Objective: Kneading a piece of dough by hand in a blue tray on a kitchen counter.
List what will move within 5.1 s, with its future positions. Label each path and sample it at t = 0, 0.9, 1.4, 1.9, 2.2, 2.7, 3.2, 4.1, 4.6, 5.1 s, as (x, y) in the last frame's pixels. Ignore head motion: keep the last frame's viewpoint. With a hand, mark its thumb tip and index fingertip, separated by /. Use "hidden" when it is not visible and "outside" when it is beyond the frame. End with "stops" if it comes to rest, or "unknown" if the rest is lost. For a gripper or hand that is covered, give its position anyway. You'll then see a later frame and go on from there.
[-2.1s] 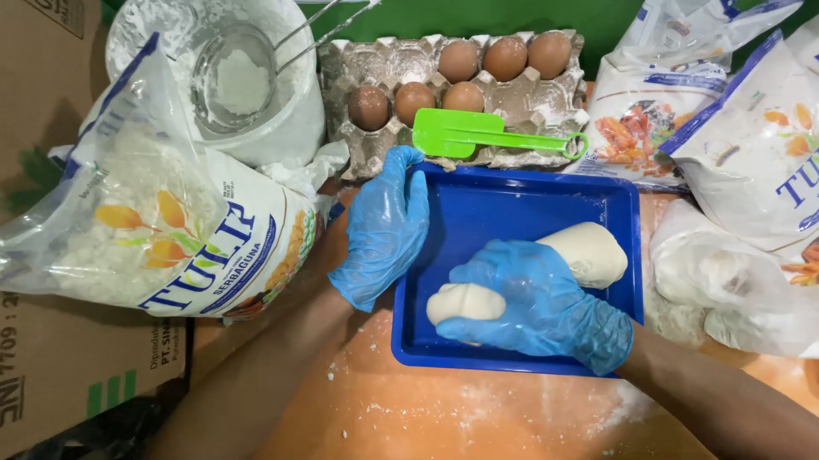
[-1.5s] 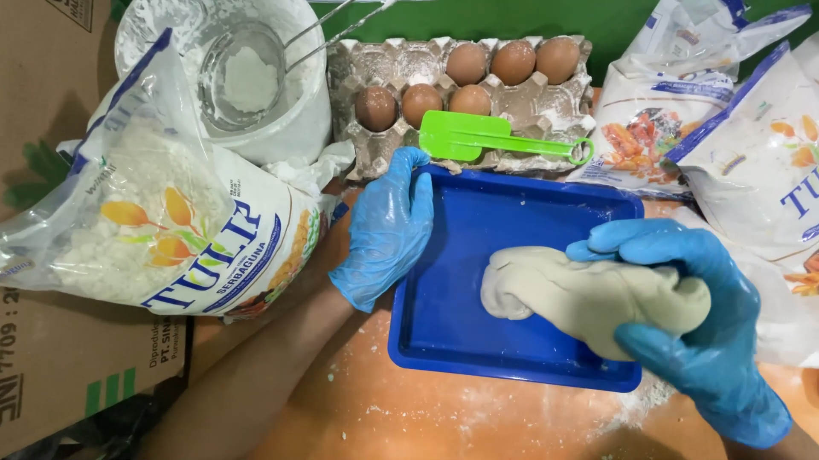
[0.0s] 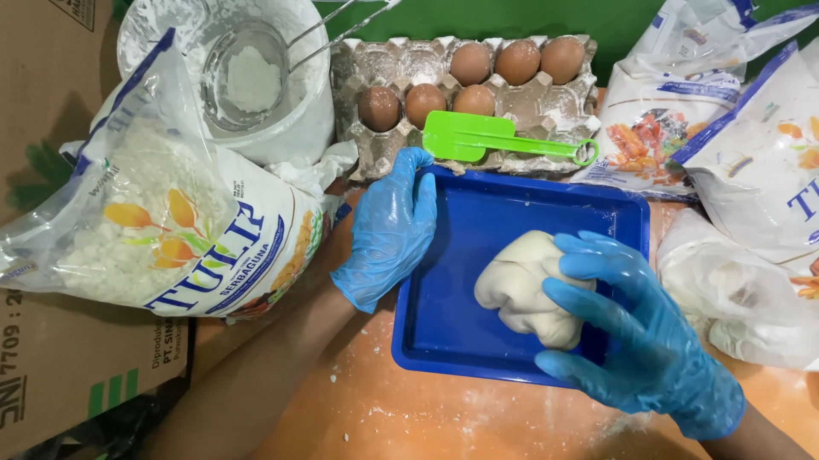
white dough: (535, 289) (505, 286) (498, 275) (572, 314) (558, 328) (514, 292) (502, 276) (550, 296) (510, 261) (515, 271)
right hand: (543, 360)/(558, 291) (451, 285)/(466, 237) (434, 244)/(462, 288) (552, 361)/(584, 301) (523, 371)/(525, 304) (461, 273)/(482, 263) (444, 257)/(466, 250) (498, 332)/(497, 286) (453, 273)/(474, 271) (474, 292)/(488, 264)

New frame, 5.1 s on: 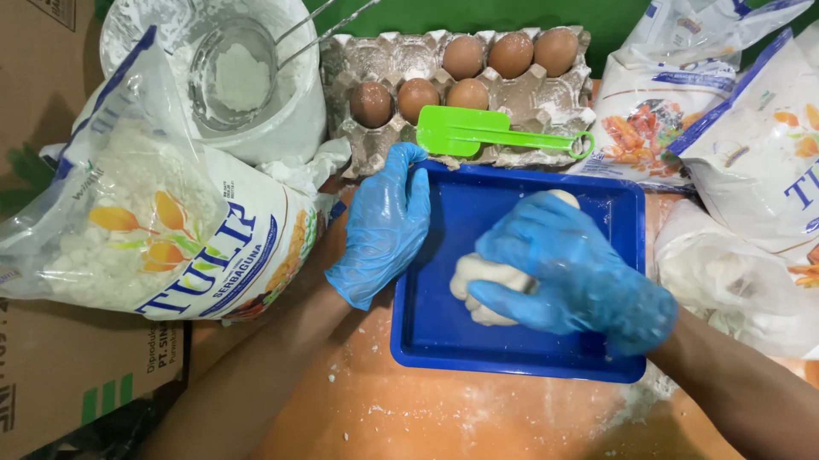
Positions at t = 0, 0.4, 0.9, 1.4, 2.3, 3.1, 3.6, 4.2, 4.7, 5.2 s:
white dough: (512, 266) (566, 300) (543, 276) (526, 255) (564, 298) (529, 274) (560, 292) (653, 271) (564, 310) (525, 283)
right hand: (471, 288)/(485, 259) (540, 366)/(525, 293) (472, 289)/(490, 209) (435, 287)/(432, 210) (538, 370)/(549, 313) (474, 317)/(475, 268) (526, 387)/(502, 316) (752, 227)/(706, 193) (555, 339)/(543, 255) (478, 261)/(483, 224)

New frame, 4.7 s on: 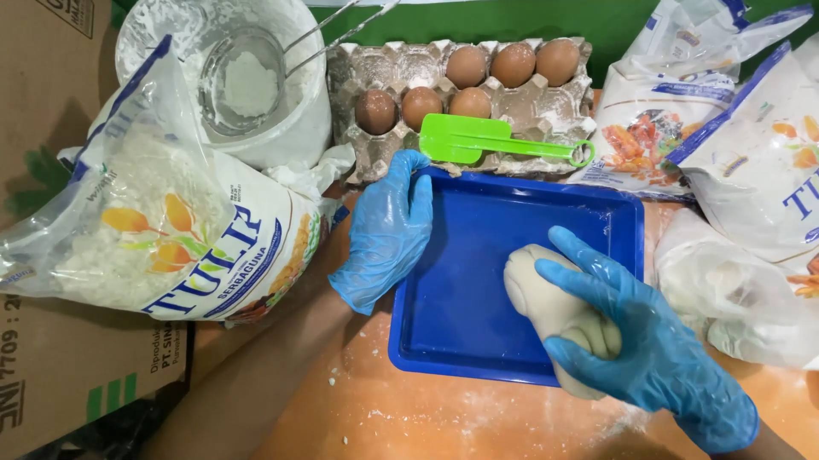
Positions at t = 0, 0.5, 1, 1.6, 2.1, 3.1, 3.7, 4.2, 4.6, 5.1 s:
white dough: (563, 317) (526, 289) (520, 284) (550, 316) (513, 300) (574, 314) (543, 314) (520, 283) (514, 282) (558, 309)
right hand: (554, 345)/(543, 261) (479, 266)/(484, 230) (489, 251)/(493, 244) (528, 382)/(540, 284) (506, 257)/(553, 297) (574, 360)/(581, 268) (469, 364)/(482, 283) (427, 297)/(464, 259) (505, 273)/(502, 287) (593, 342)/(554, 309)

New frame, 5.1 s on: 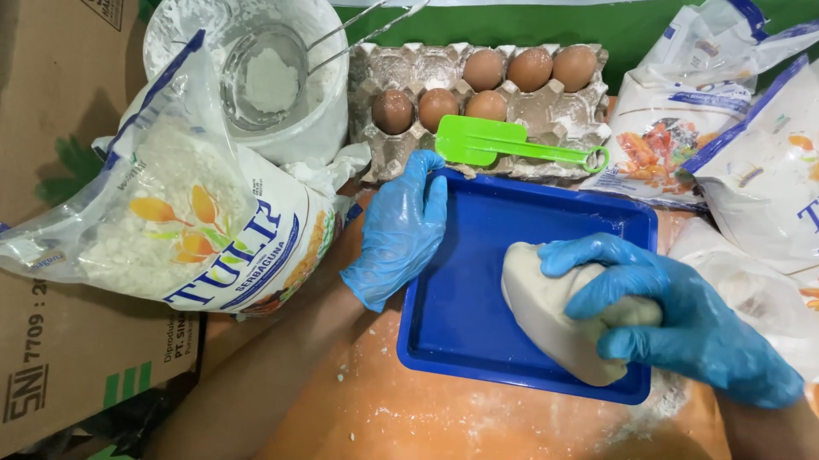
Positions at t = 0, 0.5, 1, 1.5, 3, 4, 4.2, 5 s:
white dough: (576, 310) (554, 302) (519, 288) (553, 271) (500, 280) (543, 322) (524, 298) (524, 298)
right hand: (611, 344)/(571, 311) (528, 359)/(560, 242) (465, 281)/(471, 216) (525, 294)/(531, 217) (437, 262)/(474, 258) (507, 372)/(507, 291) (481, 309)/(482, 265) (499, 313)/(499, 265)

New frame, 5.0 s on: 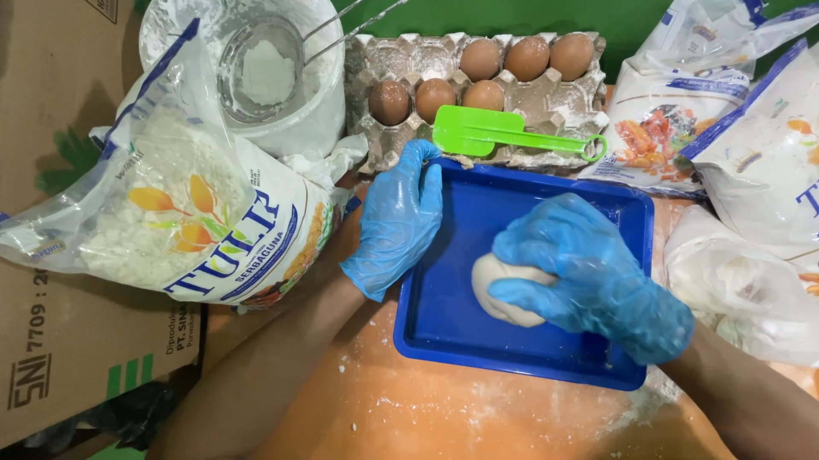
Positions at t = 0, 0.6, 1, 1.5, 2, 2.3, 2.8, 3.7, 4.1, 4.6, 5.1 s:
white dough: (522, 284) (551, 303) (519, 264) (505, 249) (568, 302) (568, 308) (541, 273) (541, 278) (555, 299) (517, 249) (536, 275)
right hand: (498, 299)/(497, 252) (506, 358)/(512, 294) (455, 277)/(475, 254) (453, 275)/(459, 232) (514, 360)/(510, 282) (536, 398)/(516, 300) (479, 322)/(479, 263) (509, 356)/(515, 279) (489, 334)/(491, 282) (449, 271)/(444, 244) (481, 328)/(484, 273)

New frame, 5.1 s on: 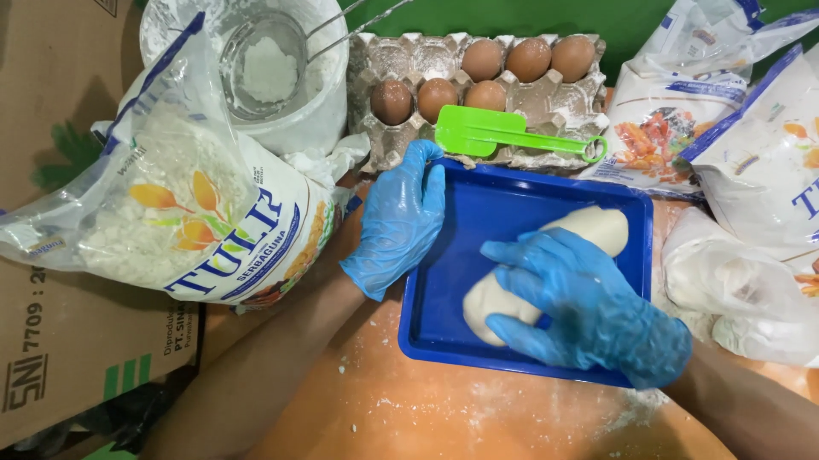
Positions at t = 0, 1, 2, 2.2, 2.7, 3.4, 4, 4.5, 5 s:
white dough: (544, 275) (523, 247) (538, 263) (525, 256) (543, 268) (524, 254) (530, 260) (528, 258) (510, 245)
right hand: (487, 327)/(492, 272) (417, 275)/(440, 252) (440, 329)/(457, 287) (424, 301)/(450, 274) (459, 351)/(482, 297) (424, 326)/(454, 294) (454, 354)/(471, 305) (444, 338)/(461, 311) (426, 318)/(439, 285)

